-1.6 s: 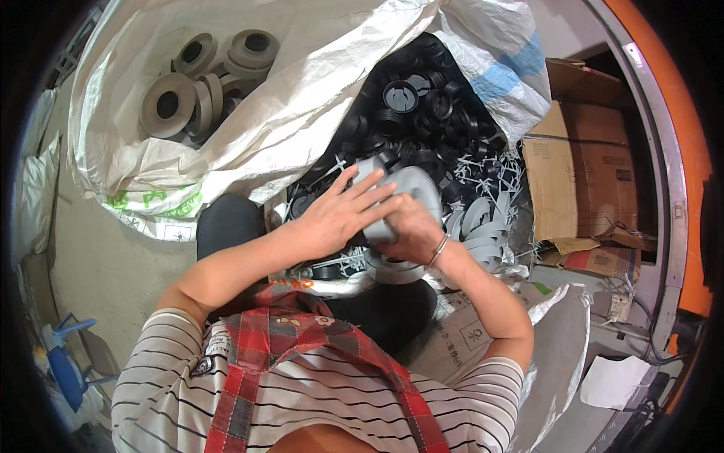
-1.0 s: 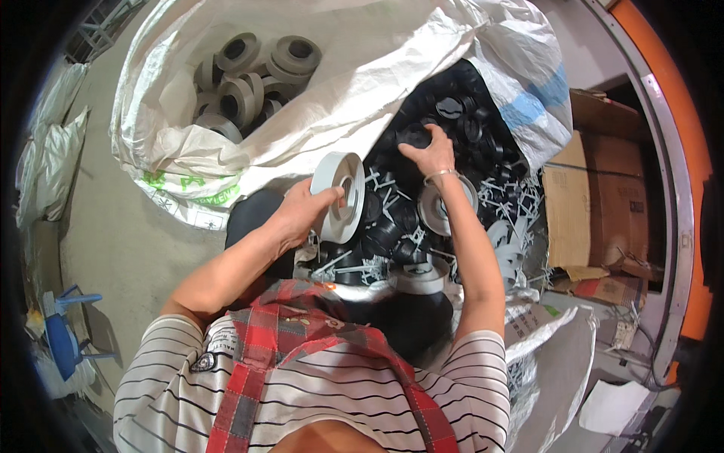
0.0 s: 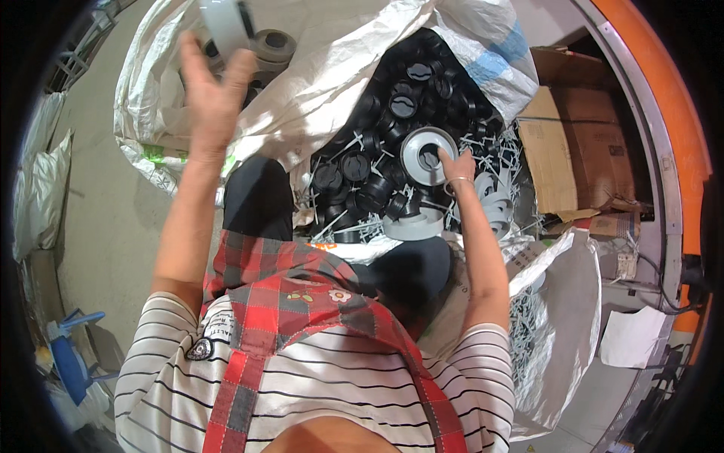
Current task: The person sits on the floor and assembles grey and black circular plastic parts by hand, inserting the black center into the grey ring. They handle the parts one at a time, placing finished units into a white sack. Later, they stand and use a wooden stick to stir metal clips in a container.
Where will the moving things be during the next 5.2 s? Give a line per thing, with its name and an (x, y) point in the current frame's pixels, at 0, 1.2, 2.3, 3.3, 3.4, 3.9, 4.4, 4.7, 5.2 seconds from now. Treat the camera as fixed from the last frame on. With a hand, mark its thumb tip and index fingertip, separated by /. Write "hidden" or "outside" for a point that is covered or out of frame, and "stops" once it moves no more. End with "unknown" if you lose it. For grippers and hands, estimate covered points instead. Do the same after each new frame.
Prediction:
grey plastic ring: (429, 156) (356, 152) (364, 196) (246, 55) (246, 55) hidden hidden hidden hidden
grey plastic ring: (413, 223) (413, 223) hidden (407, 225) (395, 220) (363, 165) (363, 167) (363, 186) (372, 141)
black plastic cap: hidden (373, 151) (380, 203) hidden hidden hidden hidden hidden hidden
black plastic cap: hidden hidden hidden hidden hidden (431, 167) (382, 168) (379, 193) (390, 158)
left hand: (261, 57)/(226, 32) (346, 141)/(355, 141) (356, 182)/(368, 186) (361, 231)/(370, 172) (372, 235)/(373, 170) (358, 181)/(350, 157) (360, 159)/(366, 163) (361, 170)/(365, 183) (371, 180)/(367, 158)
right hand: (436, 153)/(464, 150) (371, 165)/(378, 157) (378, 222)/(382, 177) (431, 206)/(438, 212) (426, 198)/(427, 202) (409, 167)/(417, 169) (376, 192)/(387, 162) (384, 218)/(380, 170) (413, 154)/(386, 183)

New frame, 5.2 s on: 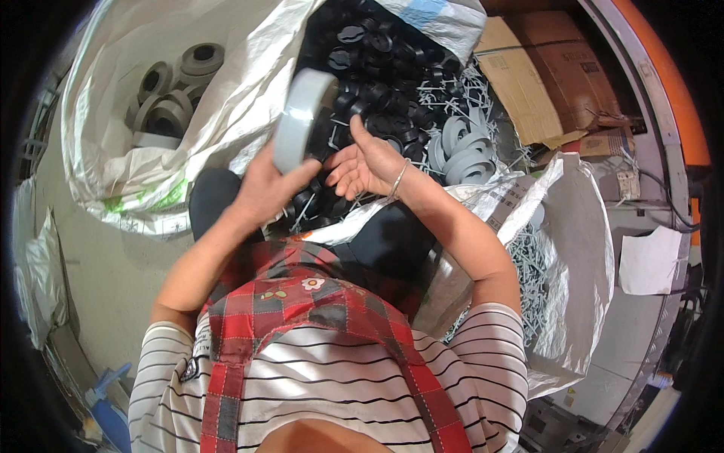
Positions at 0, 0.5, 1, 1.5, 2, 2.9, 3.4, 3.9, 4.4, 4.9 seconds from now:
grey plastic ring: (303, 119) (206, 66) hidden hidden hidden hidden hidden hidden hidden hidden
grey plastic ring: hidden (472, 159) (308, 171) (299, 164) (314, 159) (277, 118) (167, 107) stops
grey plastic ring: hidden hidden (383, 94) (387, 100) (387, 100) (387, 100) (371, 96) (282, 148) (302, 152) (321, 180)
black plastic cap: hidden hidden hidden (389, 152) (335, 153) (297, 122) (166, 102) stops
black plastic cap: hidden hidden hidden hidden hidden hidden hidden (358, 112) (320, 148) (333, 185)
left hand: (309, 160)/(302, 138) (268, 122)/(257, 104) (301, 155)/(303, 158) (295, 152)/(299, 158) (292, 149)/(308, 151) (280, 137)/(274, 131) (282, 143)/(283, 136) (274, 150)/(278, 148) (290, 149)/(301, 145) (302, 161)/(318, 167)
right hand: (353, 118)/(338, 156) (453, 161)/(471, 163) (364, 141)/(370, 141) (386, 145)/(395, 142) (347, 144)/(351, 139) (322, 160)/(330, 164) (365, 111)/(374, 105) (354, 112)/(363, 119) (322, 170)/(317, 123) (348, 203)/(317, 168)

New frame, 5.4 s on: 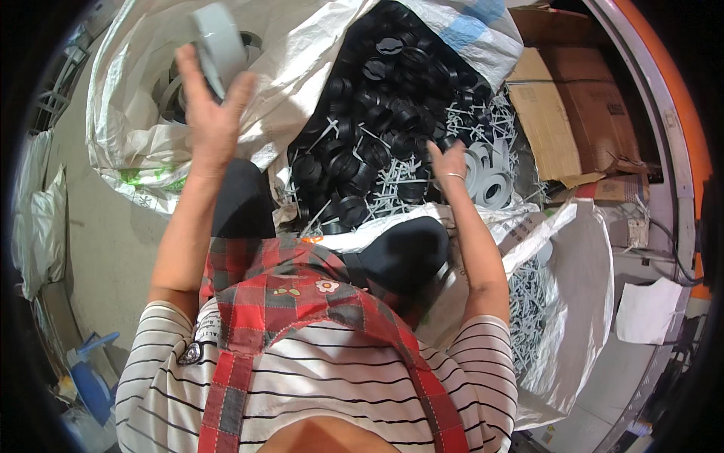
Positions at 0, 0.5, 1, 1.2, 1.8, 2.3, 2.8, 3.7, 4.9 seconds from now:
grey plastic ring: (219, 48) (163, 83) (163, 83) hidden hidden hidden hidden hidden hidden
grey plastic ring: (467, 172) (326, 159) (323, 157) (338, 154) (344, 166) (351, 129) (347, 154) (211, 90) (211, 90)
grey plastic ring: hidden hidden hidden hidden hidden hidden hidden (450, 153) (344, 147)
grey plastic ring: hidden hidden hidden hidden hidden hidden hidden (478, 177) (373, 194)
black plastic cap: hidden hidden (401, 140) (367, 150) (370, 164) (385, 133) (363, 170) (213, 90) (213, 90)
left hand: (251, 74)/(217, 46) (317, 141)/(327, 149) (322, 152)/(324, 158) (334, 154)/(335, 161) (335, 166)/(338, 176) (347, 177)/(336, 132) (342, 209)/(340, 149) (356, 166)/(352, 145) (328, 136)/(339, 135)
right hand: (422, 147)/(450, 145) (351, 166)/(353, 141) (392, 149)/(401, 135) (356, 162)/(360, 141) (360, 199)/(343, 159) (355, 151)/(355, 127) (360, 148)/(347, 150) (433, 171)/(446, 160) (376, 121)/(379, 114)

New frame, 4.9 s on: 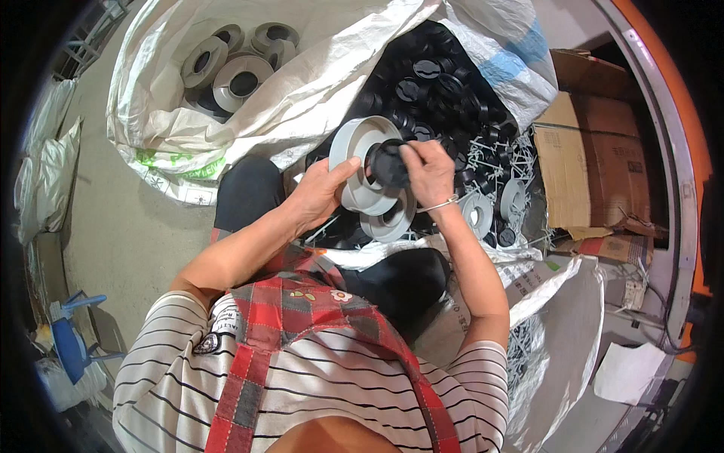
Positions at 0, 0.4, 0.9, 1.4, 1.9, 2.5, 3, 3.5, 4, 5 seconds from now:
grey plastic ring: (365, 164) (357, 177) (354, 205) (265, 35) (206, 64) (206, 64) (206, 64) hidden hidden hidden
grey plastic ring: (388, 215) (388, 215) (388, 215) (388, 215) (360, 173) (354, 185) (358, 193) (302, 41) hidden hidden
grey plastic ring: (512, 199) (512, 199) (512, 199) (512, 199) (512, 199) (512, 199) (512, 199) (512, 199) (511, 207) (316, 157)
black plastic cap: (389, 163) (366, 196) (363, 228) (249, 34) hidden hidden hidden hidden hidden hidden
black plastic cap: hidden hidden hidden hidden (419, 159) (375, 182) (382, 186) hidden hidden hidden
left hand: (354, 158)/(365, 157) (338, 176)/(350, 182) (344, 198)/(356, 205) (331, 96)/(284, 35) (348, 177)/(352, 183) (349, 171)/(360, 175) (358, 200)/(364, 187) (303, 76)/(251, 30) (322, 146)/(323, 124) (321, 160)/(320, 155)
right hand: (404, 149)/(408, 142) (373, 218)/(370, 166) (376, 240)/(358, 206) (407, 196)/(420, 173) (407, 167)/(429, 148) (377, 205)/(379, 158) (372, 195)/(387, 196) (437, 163)/(448, 160) (474, 223)/(495, 213) (411, 139)/(413, 132)

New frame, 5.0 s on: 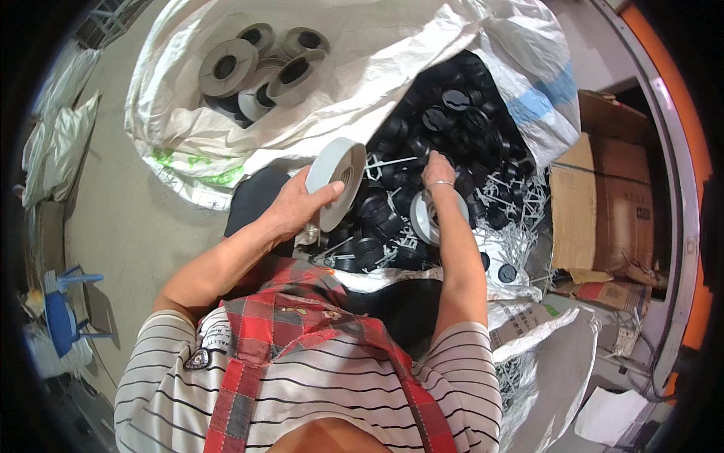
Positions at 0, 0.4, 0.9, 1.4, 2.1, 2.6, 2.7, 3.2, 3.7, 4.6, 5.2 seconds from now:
grey plastic ring: (336, 182) (356, 189) (350, 230) (346, 232) (348, 189) (252, 32) (258, 61) hidden hidden hidden hidden
grey plastic ring: (437, 215) (437, 215) (437, 215) (437, 215) (437, 215) (442, 215) (429, 216) (359, 206) (356, 194) (339, 227) (338, 240)
black plastic cap: (431, 159) (381, 187) (369, 229) (362, 236) (367, 195) (251, 33) (259, 59) hidden hidden hidden hidden
black plastic cap: hidden hidden hidden hidden hidden hidden hidden (416, 148) (375, 192) (358, 227) (360, 233)
left hand: (341, 187)/(340, 180) (353, 181)/(364, 182) (340, 207)/(350, 223) (341, 212)/(345, 226) (353, 208)/(357, 197) (310, 96)/(290, 55) (336, 153)/(335, 135) (347, 217)/(348, 208) (343, 178)/(356, 180) (338, 210)/(351, 205) (331, 208)/(346, 214)
right hand: (428, 166)/(431, 158) (384, 192)/(401, 172) (380, 254)/(361, 212) (374, 258)/(362, 216) (361, 222)/(374, 216) (445, 218)/(465, 216) (438, 221)/(454, 220) (406, 154)/(422, 144) (376, 210)/(385, 192) (372, 254)/(356, 207) (363, 254)/(366, 205)

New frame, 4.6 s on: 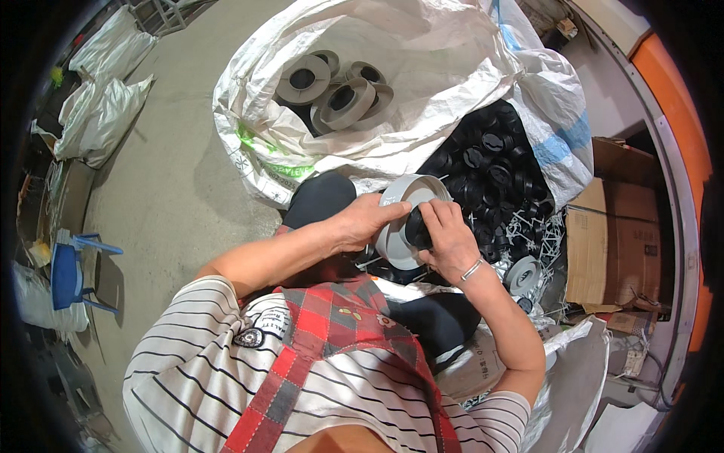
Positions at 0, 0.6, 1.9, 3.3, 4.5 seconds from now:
white woven sack with green print: (356, 102) (356, 102) (356, 102) (356, 102) outside
left hand: (409, 207)/(415, 209) (407, 201)/(412, 214) (412, 229)/(416, 228) (334, 212)/(336, 191) outside
right hand: (425, 254)/(424, 207) (420, 251)/(431, 207) (418, 234)/(430, 217) (433, 352)/(433, 342) (527, 38)/(535, 44)

